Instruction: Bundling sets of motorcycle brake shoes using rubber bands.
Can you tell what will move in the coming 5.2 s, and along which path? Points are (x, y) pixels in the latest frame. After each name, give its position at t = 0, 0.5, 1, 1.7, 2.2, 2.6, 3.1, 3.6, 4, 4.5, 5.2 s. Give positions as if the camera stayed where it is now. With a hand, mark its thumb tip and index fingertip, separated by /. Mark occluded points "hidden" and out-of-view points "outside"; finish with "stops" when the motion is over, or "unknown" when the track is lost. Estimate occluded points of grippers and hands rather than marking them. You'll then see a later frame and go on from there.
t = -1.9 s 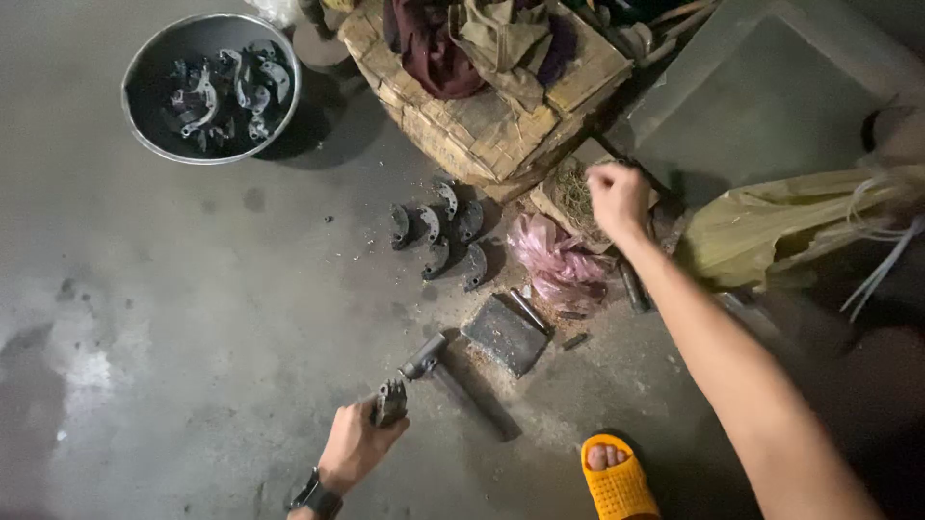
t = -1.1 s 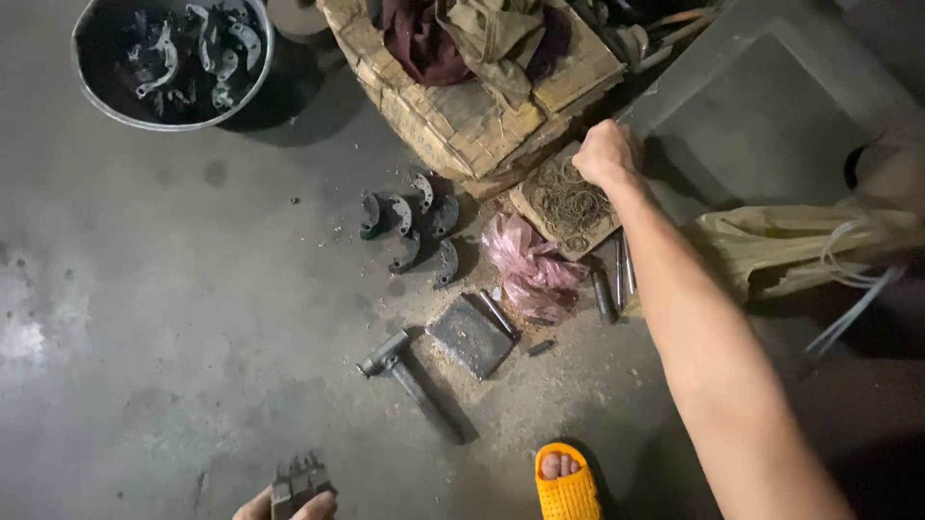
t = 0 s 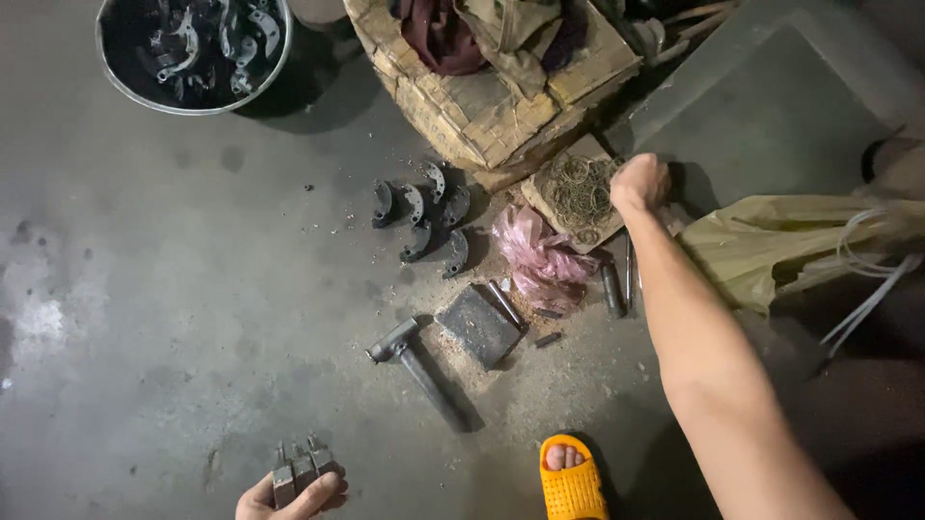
set of three brake shoes: (305, 472) (300, 475) (311, 460) (292, 475) (294, 473) (291, 480) (301, 447) (307, 442) (280, 446) stops
bunch of brownish rubber bands: (578, 191) (578, 191) (578, 191) (578, 191) (578, 191) (578, 191) (578, 191) (578, 191) (578, 191) (578, 191) (357, 335)
left hand: (329, 478)/(318, 464) (324, 476)/(313, 467) (335, 471)/(331, 457) (319, 480)/(312, 471) (320, 480)/(316, 462) (315, 486)/(310, 471) (321, 458)/(315, 454) (323, 465)/(306, 429) (359, 385)/(340, 345) (376, 321)/(383, 321) (350, 332)/(363, 327)
right hand: (624, 175)/(627, 177) (614, 195)/(620, 193) (621, 130)/(632, 119) (591, 163)/(590, 161) (606, 138)/(607, 128) (586, 178)/(579, 175) (596, 175)/(586, 175) (513, 206)/(510, 211) (334, 373)/(329, 360) (513, 242)/(509, 236) (604, 158)/(613, 153)

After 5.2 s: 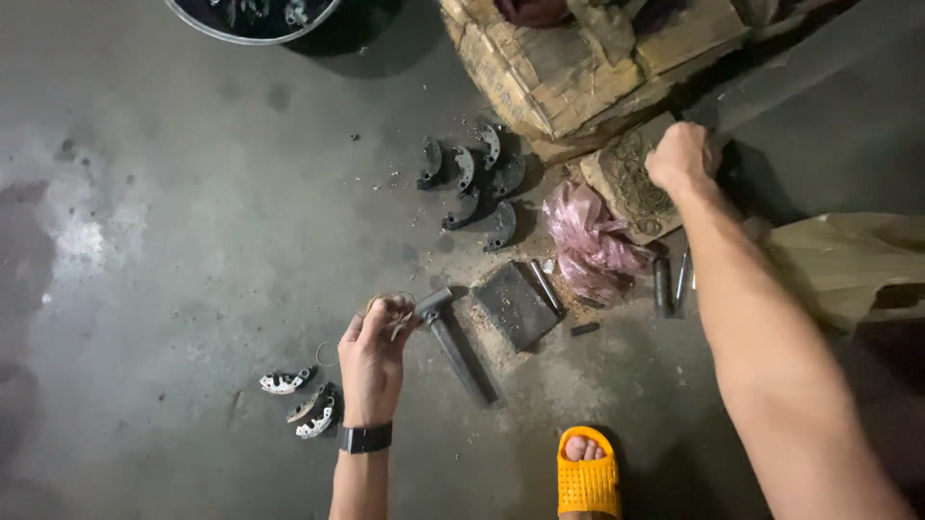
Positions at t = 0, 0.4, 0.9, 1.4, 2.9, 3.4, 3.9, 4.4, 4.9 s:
bunch of brownish rubber bands: (390, 313) (473, 245) (491, 247) (408, 299) (419, 277) (488, 258) (453, 276) (402, 295) (410, 291)
left hand: (377, 305)/(390, 301) (459, 254)/(469, 235) (504, 258)/(502, 243) (410, 297)/(417, 289) (419, 275)/(426, 269) (464, 254)/(485, 246) (413, 262)/(445, 252) (365, 280)/(394, 271) (372, 274)/(401, 264)
right hand: (657, 152)/(668, 148) (665, 115)/(667, 105) (522, 224)/(510, 209) (648, 186)/(645, 173) (646, 147)/(648, 140) (617, 149)/(612, 130) (540, 161)/(535, 133) (630, 185)/(613, 166) (654, 136)/(659, 123)

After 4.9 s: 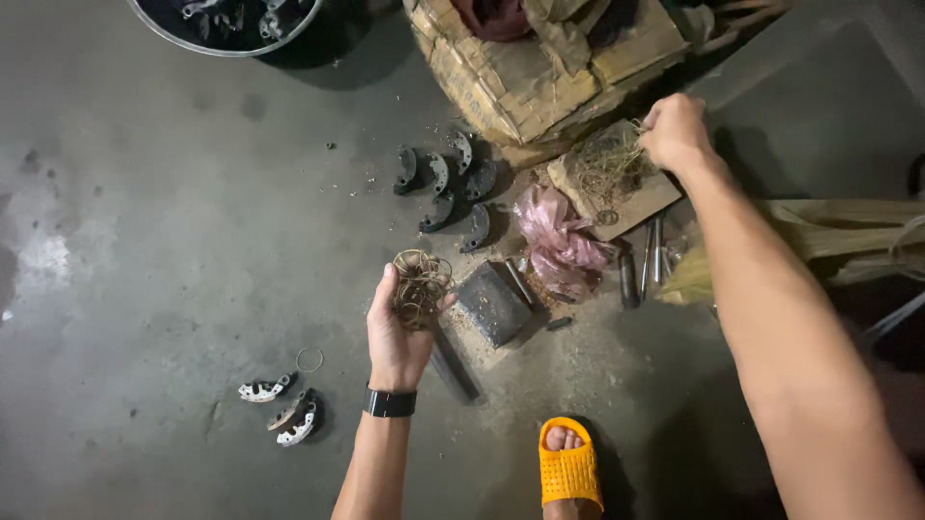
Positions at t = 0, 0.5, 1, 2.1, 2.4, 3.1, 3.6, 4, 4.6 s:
bunch of brownish rubber bands: (419, 287) (434, 286) (460, 282) (273, 304) (258, 346) (288, 335) (197, 402) (203, 408) (228, 375)
single thin rubber band: (309, 360) (309, 360) (309, 360) (309, 360) hidden hidden hidden (340, 319) (248, 339)
left hand: (386, 269)/(413, 259) (399, 267)/(428, 259) (421, 261)/(459, 250) (222, 271)/(281, 259) (211, 320)/(255, 308) (219, 331)/(277, 298) (164, 396)/(184, 383) (171, 403)/(194, 387) (185, 379)/(215, 357)
right hand: (643, 139)/(648, 127) (684, 104)/(685, 97) (608, 124)/(608, 111) (597, 187)/(597, 188) (626, 124)/(627, 123) (258, 333)/(259, 313) (295, 370)/(287, 340) (332, 311)/(333, 299) (225, 350)/(234, 343)

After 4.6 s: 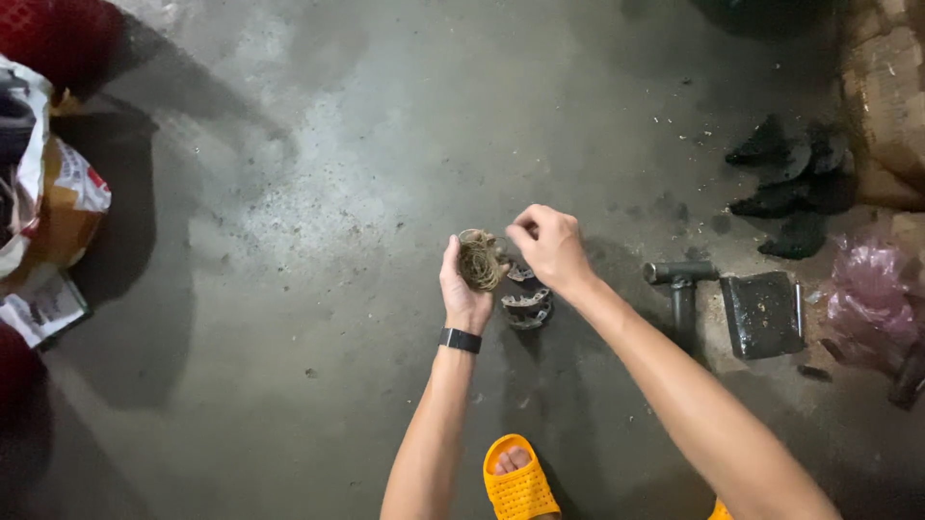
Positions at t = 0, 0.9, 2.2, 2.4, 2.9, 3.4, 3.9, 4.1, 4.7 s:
set of three brake shoes: (526, 298) (527, 300) hidden hidden outside outside outside outside outside
bunch of brownish rubber bands: (478, 259) (469, 276) outside hidden outside outside outside outside outside
left hand: (445, 241)/(474, 236) (445, 253)/(466, 250) outside unknown
right hand: (504, 238)/(506, 235) (526, 305)/(514, 284) unknown

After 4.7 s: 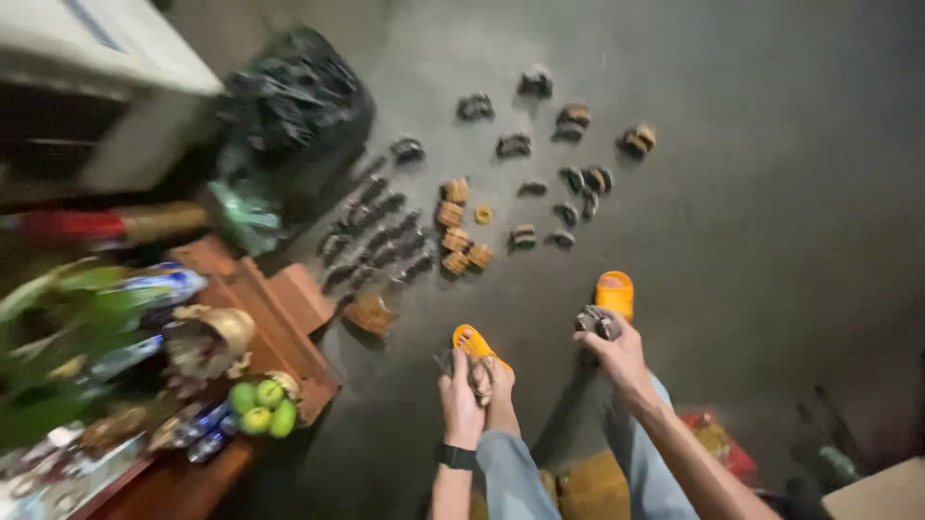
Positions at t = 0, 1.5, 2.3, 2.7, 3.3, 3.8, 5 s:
set of three brake shoes: (596, 324) (531, 310) (565, 270) (552, 258) (531, 263) (503, 246) (433, 265)
bunch of brownish rubber bands: (474, 376) (479, 170) (467, 125) (473, 141) (445, 187) (438, 248) (438, 248)
left hand: (452, 352)/(468, 373) (485, 170)/(483, 191) (483, 126)/(470, 143) (498, 153)/(485, 156) (454, 212)/(455, 196) (465, 222)/(459, 224) (423, 256)/(440, 252)
right hand: (578, 338)/(586, 315) (529, 325)/(525, 297) (548, 275)/(562, 259) (540, 258)/(556, 247) (515, 264)/(531, 253) (492, 250)/(516, 233) (433, 275)/(437, 254)

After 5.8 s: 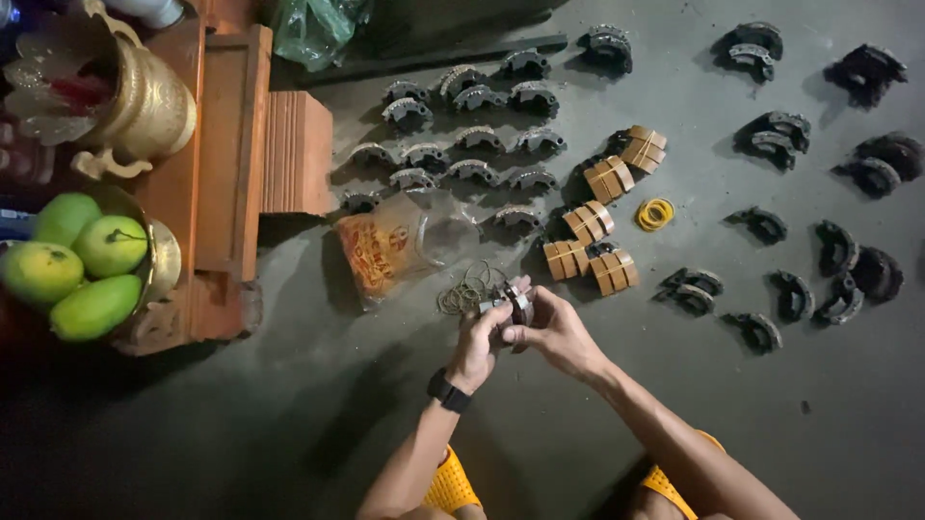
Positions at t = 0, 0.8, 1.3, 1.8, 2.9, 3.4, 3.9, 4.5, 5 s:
set of three brake shoes: (510, 306) (523, 286) (455, 316) (444, 327) (451, 323) (434, 326) (523, 305) (523, 313) (542, 307)
single thin rubber band: hidden hidden hidden hidden (525, 244) (525, 251) (548, 332) (580, 316) (582, 289)
left hand: (502, 303)/(519, 280) (529, 288)/(533, 283) (464, 317)/(466, 295) (449, 323)/(461, 309) (456, 319)/(465, 306) (439, 321)/(447, 309) (510, 290)/(533, 294) (549, 325)/(551, 308) (572, 337)/(573, 320)
right hand: (506, 331)/(515, 309) (541, 302)/(546, 282) (547, 274)/(545, 268) (531, 279)/(541, 261) (535, 245)/(535, 238) (536, 257)/(532, 238) (574, 335)/(568, 313) (631, 324)/(626, 294) (627, 303)/(622, 276)

